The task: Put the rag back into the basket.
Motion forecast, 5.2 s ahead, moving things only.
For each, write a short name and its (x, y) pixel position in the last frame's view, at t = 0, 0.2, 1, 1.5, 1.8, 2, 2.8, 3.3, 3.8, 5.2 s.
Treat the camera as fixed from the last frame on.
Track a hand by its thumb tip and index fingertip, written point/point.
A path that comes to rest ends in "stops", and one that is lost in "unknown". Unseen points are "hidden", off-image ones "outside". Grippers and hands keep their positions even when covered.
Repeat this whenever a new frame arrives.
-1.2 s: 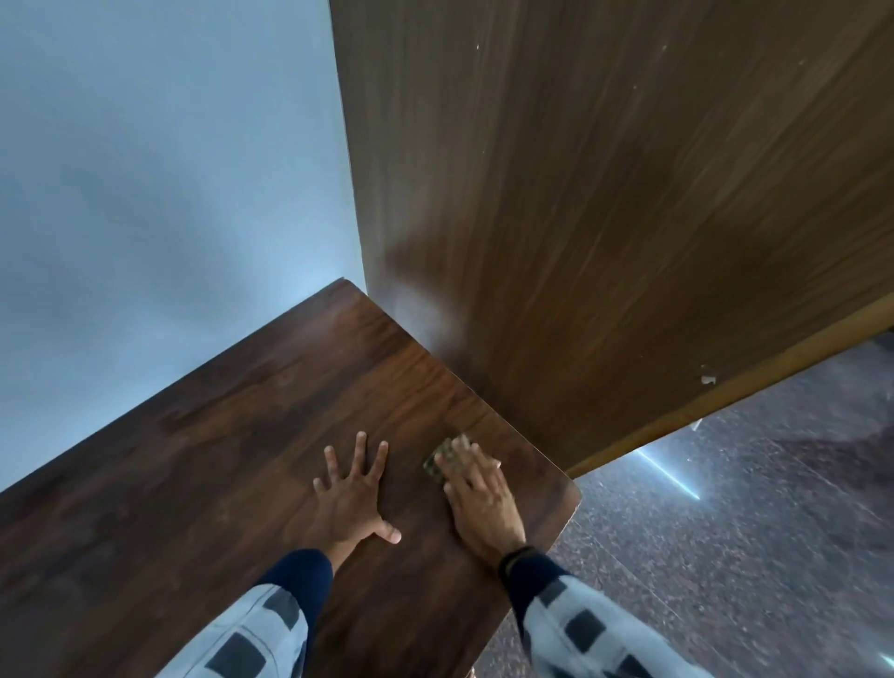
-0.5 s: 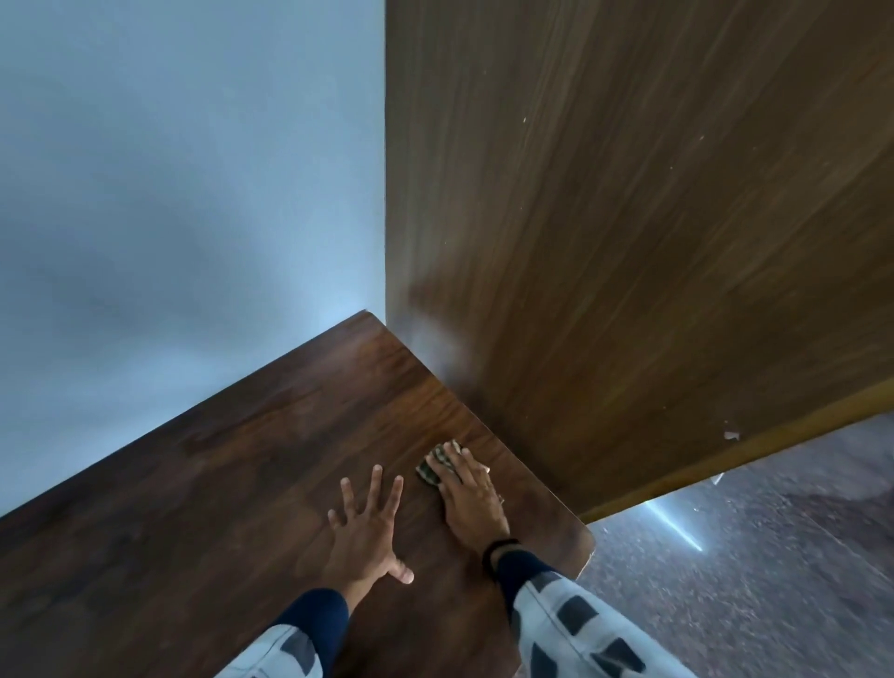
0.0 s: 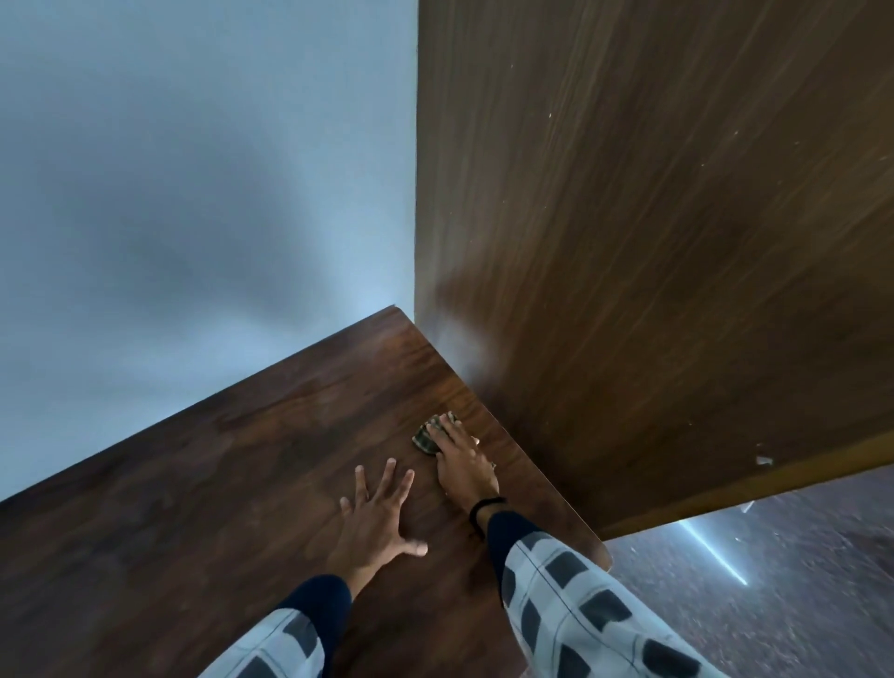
green checked rag: (437, 435) (436, 442) (395, 389) (322, 406) (141, 434) outside outside outside outside outside
left hand: (425, 549)/(405, 467) (411, 471)/(389, 428) (364, 371)/(360, 377) (215, 388)/(330, 430) (84, 434)/(127, 409) outside outside outside outside outside
right hand: (442, 455)/(431, 424) (433, 442)/(431, 416) (414, 367)/(410, 371) (358, 407)/(328, 391) (282, 442)/(191, 425) (82, 421)/(87, 432) outside outside outside outside

